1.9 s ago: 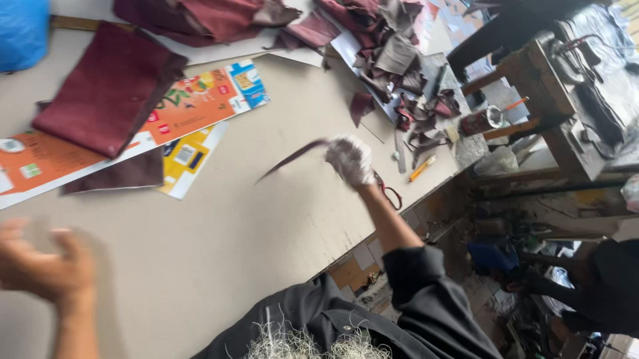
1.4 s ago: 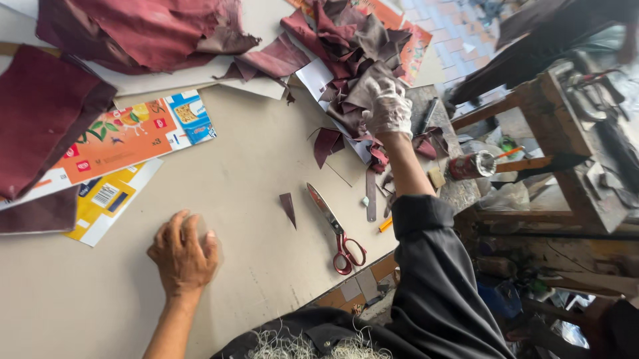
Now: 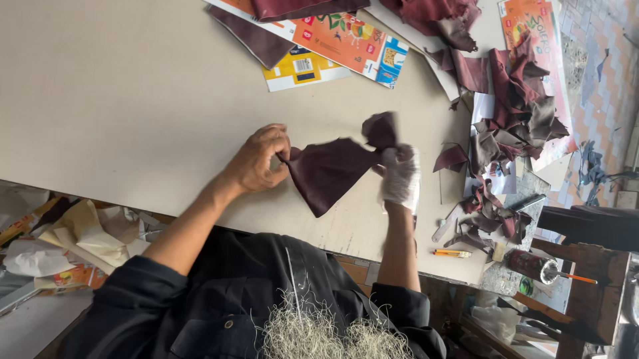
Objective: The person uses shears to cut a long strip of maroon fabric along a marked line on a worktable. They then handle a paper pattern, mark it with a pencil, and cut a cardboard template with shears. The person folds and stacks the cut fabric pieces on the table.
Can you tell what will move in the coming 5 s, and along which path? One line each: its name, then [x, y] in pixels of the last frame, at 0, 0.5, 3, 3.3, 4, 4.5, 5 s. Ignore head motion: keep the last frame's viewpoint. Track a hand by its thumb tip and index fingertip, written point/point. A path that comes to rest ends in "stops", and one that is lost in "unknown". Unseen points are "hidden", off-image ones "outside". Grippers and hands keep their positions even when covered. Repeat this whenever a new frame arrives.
small curved cardboard template: hidden hidden hidden hidden [512, 169] [487, 182] [573, 176]
irregular dark maroon leather scrap: [332, 168] [232, 110] hidden hidden hidden hidden hidden
ragged maroon leather strip: hidden hidden hidden hidden [444, 196] [444, 196] [491, 196]
left hand: [283, 167]/[286, 158] [163, 82]/[125, 57] [172, 30]/[156, 19] [307, 132]/[310, 120] [318, 154]/[319, 141] stops
right hand: [386, 148]/[392, 143] [327, 163]/[329, 143] [317, 158]/[329, 141] [333, 145]/[340, 135] [495, 173]/[491, 182] [491, 163]/[516, 167] [611, 189]/[616, 198]

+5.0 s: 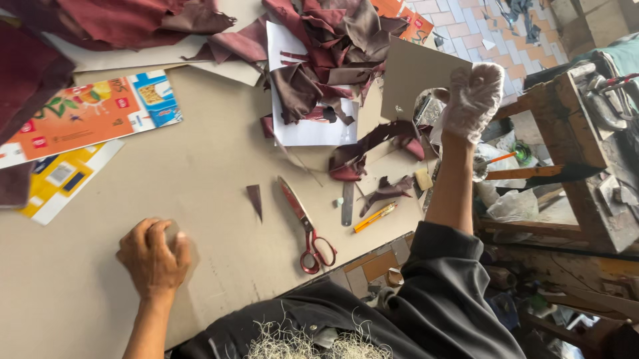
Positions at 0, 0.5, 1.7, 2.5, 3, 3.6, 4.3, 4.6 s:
red-handled shears: [308, 228] [308, 228] [337, 216] [256, 253] [271, 212] [284, 216] stops
small curved cardboard template: [417, 78] [169, 255] [87, 320] [103, 336] [110, 297] [139, 278] [124, 280] [121, 276]
large crumpled maroon leather piece: [120, 22] [120, 22] [120, 22] [120, 22] [120, 22] [120, 22] outside outside
ragged maroon leather strip: [364, 148] [252, 153] stops
left hand: [180, 235]/[166, 223] [120, 248]/[136, 218] [77, 281]/[75, 258] [107, 278]/[96, 252] [112, 276]/[97, 271] [127, 265]/[116, 262] [133, 271]/[125, 268] [129, 269]/[121, 265]
right hand: [457, 67]/[468, 72] [228, 274]/[226, 277] [336, 238]/[334, 243] [250, 296]/[259, 295] [274, 234]/[284, 226] [247, 118]/[243, 95] outside outside

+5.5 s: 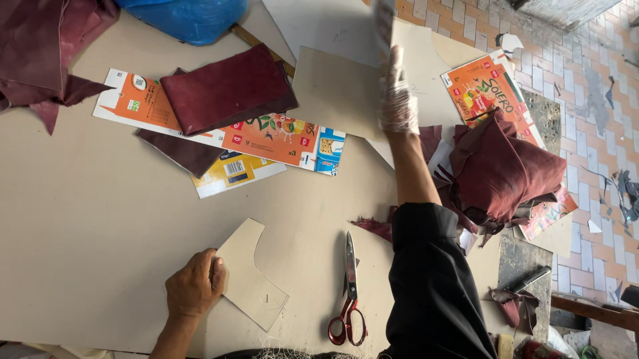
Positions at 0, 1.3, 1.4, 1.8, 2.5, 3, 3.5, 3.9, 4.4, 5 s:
small curved cardboard template: [247, 277] [231, 290] [213, 305] [150, 345] outside outside [200, 312] [243, 278] [258, 269] [255, 248]
large white paper pattern with handwriting: [383, 35] [362, 69] [370, 88] [263, 160] [299, 150] [274, 207] [93, 229] [66, 288] [81, 283] [74, 292]
cream pattern sheets: [337, 90] [367, 59] [370, 73] [269, 178] [269, 178] [269, 178] hidden hidden hidden hidden
left hand: [217, 260]/[212, 253] [221, 261]/[219, 256] [222, 261]/[216, 252] [199, 265]/[192, 253] [167, 286]/[169, 281] [226, 250]/[243, 250] [10, 343]/[21, 331] outside outside/[101, 358] outside
right hand: [387, 89]/[384, 58] [399, 121]/[405, 107] [418, 127]/[416, 114] [385, 198]/[400, 196] [390, 203]/[385, 208] [361, 322]/[366, 305] [241, 317]/[252, 294] [251, 297]/[258, 285] [282, 272]/[305, 237] [284, 274]/[281, 279]

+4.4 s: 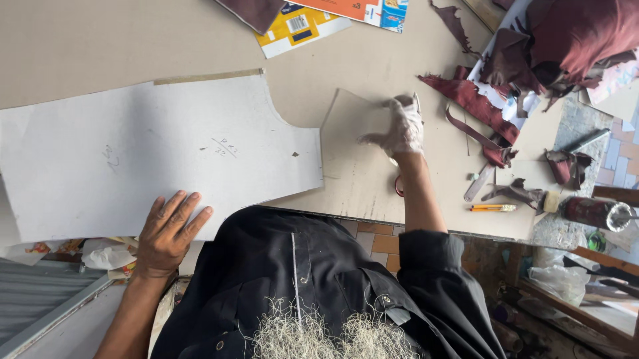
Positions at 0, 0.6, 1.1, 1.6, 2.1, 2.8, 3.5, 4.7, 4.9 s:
small curved cardboard template: [349, 130] [350, 104] [388, 131] stops
large white paper pattern with handwriting: [165, 155] [168, 155] [215, 137] [229, 127] [243, 105] [248, 99] [255, 96] stops
left hand: [189, 217]/[209, 209] [182, 230]/[171, 211] [235, 253]/[249, 209] [318, 80]/[306, 61] [323, 73]/[316, 58] [332, 79]/[345, 68] [340, 75]/[350, 66] stops
right hand: [361, 143]/[386, 106] [371, 139]/[371, 141] [344, 188]/[377, 148] [356, 180]/[395, 160] [354, 171]/[374, 161] [359, 172]/[371, 163] [356, 180]/[372, 169] [353, 181]/[378, 153] [351, 184]/[376, 156]

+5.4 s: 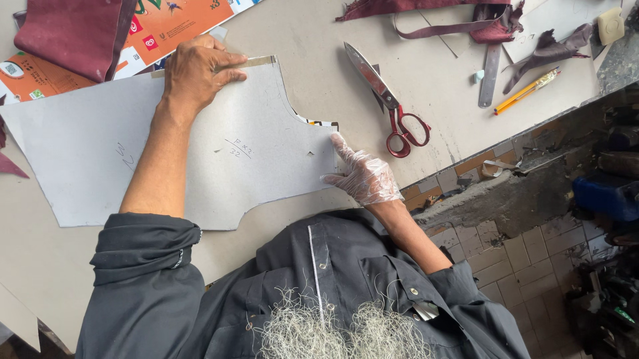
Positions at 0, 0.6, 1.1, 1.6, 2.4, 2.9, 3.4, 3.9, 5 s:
large white paper pattern with handwriting: [190, 152] [192, 148] [193, 151] [192, 154] [190, 150] [191, 156] [177, 149] [177, 140] [148, 152]
yellow pencil: [525, 92] [525, 92] [525, 92] [525, 92] [525, 92] [525, 92] [525, 92] [497, 98] [303, 120]
left hand: [244, 75]/[243, 61] [243, 74]/[240, 54] [245, 79]/[228, 50] [246, 80]/[225, 57] [245, 77]/[225, 58] [245, 82]/[225, 58] [280, 137]/[231, 73] [292, 133]/[237, 66] [289, 144]/[244, 67]
right hand: [327, 182]/[337, 135] [328, 177]/[334, 144] [329, 179]/[334, 153] [327, 181]/[331, 155] [329, 179]/[332, 152] [329, 181]/[335, 155] [320, 174]/[320, 152] [516, 80]/[532, 86] [294, 120]/[292, 108]

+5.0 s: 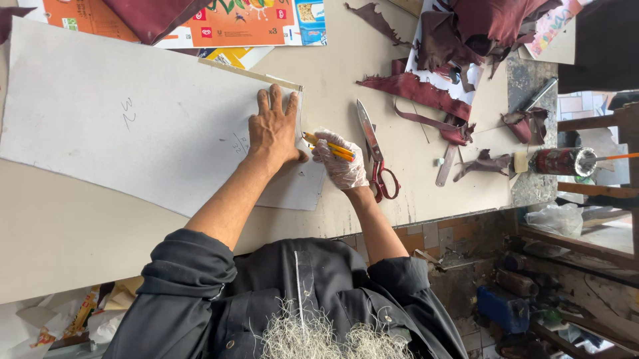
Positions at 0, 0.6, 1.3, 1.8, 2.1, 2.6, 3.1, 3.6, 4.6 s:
red-handled shears: [374, 152] [374, 152] [374, 152] [374, 152] [374, 152] [374, 152] [374, 152] [374, 152] [372, 218]
small curved cardboard template: [321, 151] [321, 151] [321, 151] [321, 151] [321, 151] [321, 151] [321, 151] [321, 151] [292, 126]
yellow pencil: [329, 147] [357, 166] [344, 163] [345, 159] [334, 155] [331, 159] [341, 164] [384, 136] [384, 136]
left hand: [303, 164]/[292, 91] [307, 164]/[296, 93] [306, 164]/[293, 94] [308, 165]/[293, 93] [305, 165]/[293, 92] [306, 164]/[293, 92] [307, 165]/[293, 93] [312, 176]/[313, 135] [296, 161]/[270, 126]
right hand: [318, 145]/[316, 136] [346, 164]/[345, 159] [338, 161]/[334, 155] [326, 154]/[325, 151] [326, 151]/[321, 143] [323, 158]/[320, 143] [336, 166]/[331, 155] [393, 157]/[405, 120] [375, 231]/[377, 243]

